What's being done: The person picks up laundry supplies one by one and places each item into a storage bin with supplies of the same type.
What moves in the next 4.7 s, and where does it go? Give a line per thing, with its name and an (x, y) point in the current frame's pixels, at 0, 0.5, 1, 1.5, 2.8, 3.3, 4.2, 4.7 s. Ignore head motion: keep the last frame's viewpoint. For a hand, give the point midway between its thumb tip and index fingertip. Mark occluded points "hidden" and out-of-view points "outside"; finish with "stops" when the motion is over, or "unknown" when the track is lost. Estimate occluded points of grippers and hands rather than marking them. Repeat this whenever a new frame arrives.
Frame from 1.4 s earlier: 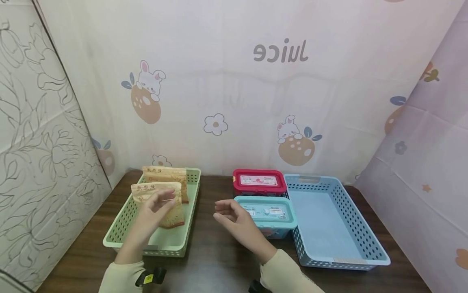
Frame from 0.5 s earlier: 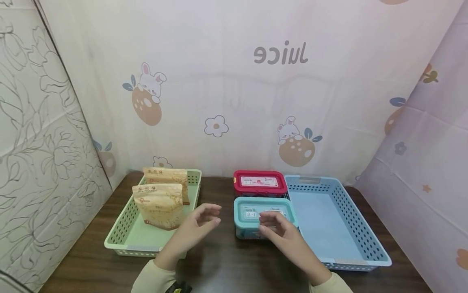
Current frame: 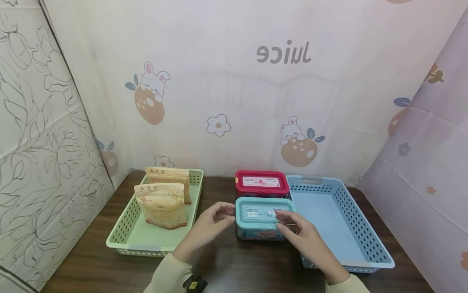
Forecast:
teal laundry pod box: (266, 217) (266, 217) (267, 218) (267, 218) (261, 218) (253, 219) (249, 221) (248, 221)
left hand: (242, 213) (249, 209) (248, 205) (247, 206) (241, 208) (232, 209) (228, 210) (228, 211)
right hand: (282, 219) (296, 212) (300, 208) (301, 210) (295, 213) (286, 215) (282, 216) (282, 215)

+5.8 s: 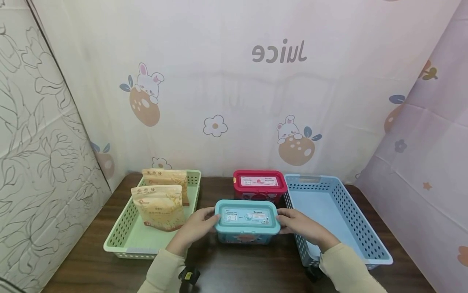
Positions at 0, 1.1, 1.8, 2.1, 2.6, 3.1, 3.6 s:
teal laundry pod box: (247, 221) (247, 221) (248, 218) (249, 215) (252, 210) (256, 207) (268, 204)
left hand: (226, 213) (225, 213) (224, 208) (224, 204) (225, 198) (228, 197) (241, 193)
right hand: (280, 216) (280, 217) (284, 212) (287, 208) (292, 201) (297, 200) (309, 197)

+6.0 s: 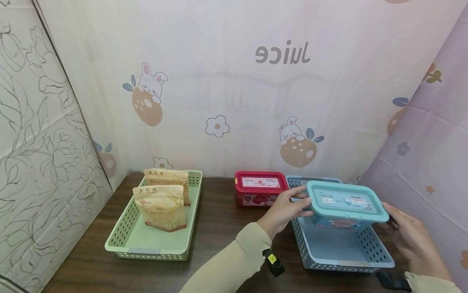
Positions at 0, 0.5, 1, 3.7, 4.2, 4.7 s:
teal laundry pod box: (344, 206) (340, 204) (331, 202) (324, 199) stops
left hand: (318, 195) (315, 193) (309, 192) (309, 195) stops

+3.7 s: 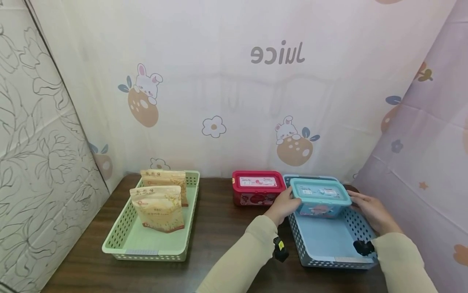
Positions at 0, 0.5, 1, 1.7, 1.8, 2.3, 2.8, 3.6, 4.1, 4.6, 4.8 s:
left hand: (306, 194) (306, 194) (308, 194) (306, 190) (306, 189) (299, 185) (275, 173) (249, 166) (244, 169) (243, 173) (243, 174)
right hand: (357, 194) (359, 194) (361, 192) (365, 191) (366, 190) (365, 185) (339, 182) (305, 175) (295, 173) (288, 175) (287, 176)

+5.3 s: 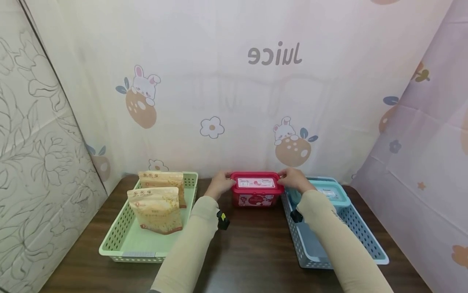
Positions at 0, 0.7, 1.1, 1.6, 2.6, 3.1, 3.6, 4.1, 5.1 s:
red laundry pod box: (256, 189) (256, 189) (255, 190) (252, 194) (245, 208) (242, 219) (241, 228) (241, 237) (241, 243)
left hand: (242, 177) (242, 179) (241, 181) (237, 187) (228, 198) (223, 211) (221, 220) (219, 229) (219, 234)
right hand: (285, 179) (285, 180) (284, 182) (282, 186) (277, 202) (275, 212) (275, 222) (275, 229) (276, 236)

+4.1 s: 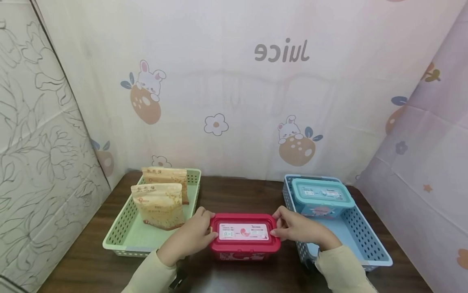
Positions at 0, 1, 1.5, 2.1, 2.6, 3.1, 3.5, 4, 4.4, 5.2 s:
red laundry pod box: (244, 235) (244, 242) (244, 241) (243, 241) (244, 241) (244, 241) (244, 238) (247, 230) (253, 222) (262, 216)
left hand: (222, 227) (222, 232) (222, 230) (220, 233) (221, 231) (220, 231) (220, 226) (222, 217) (225, 209) (235, 204)
right hand: (278, 228) (279, 236) (279, 233) (279, 234) (281, 233) (281, 233) (281, 229) (288, 221) (295, 212) (304, 206)

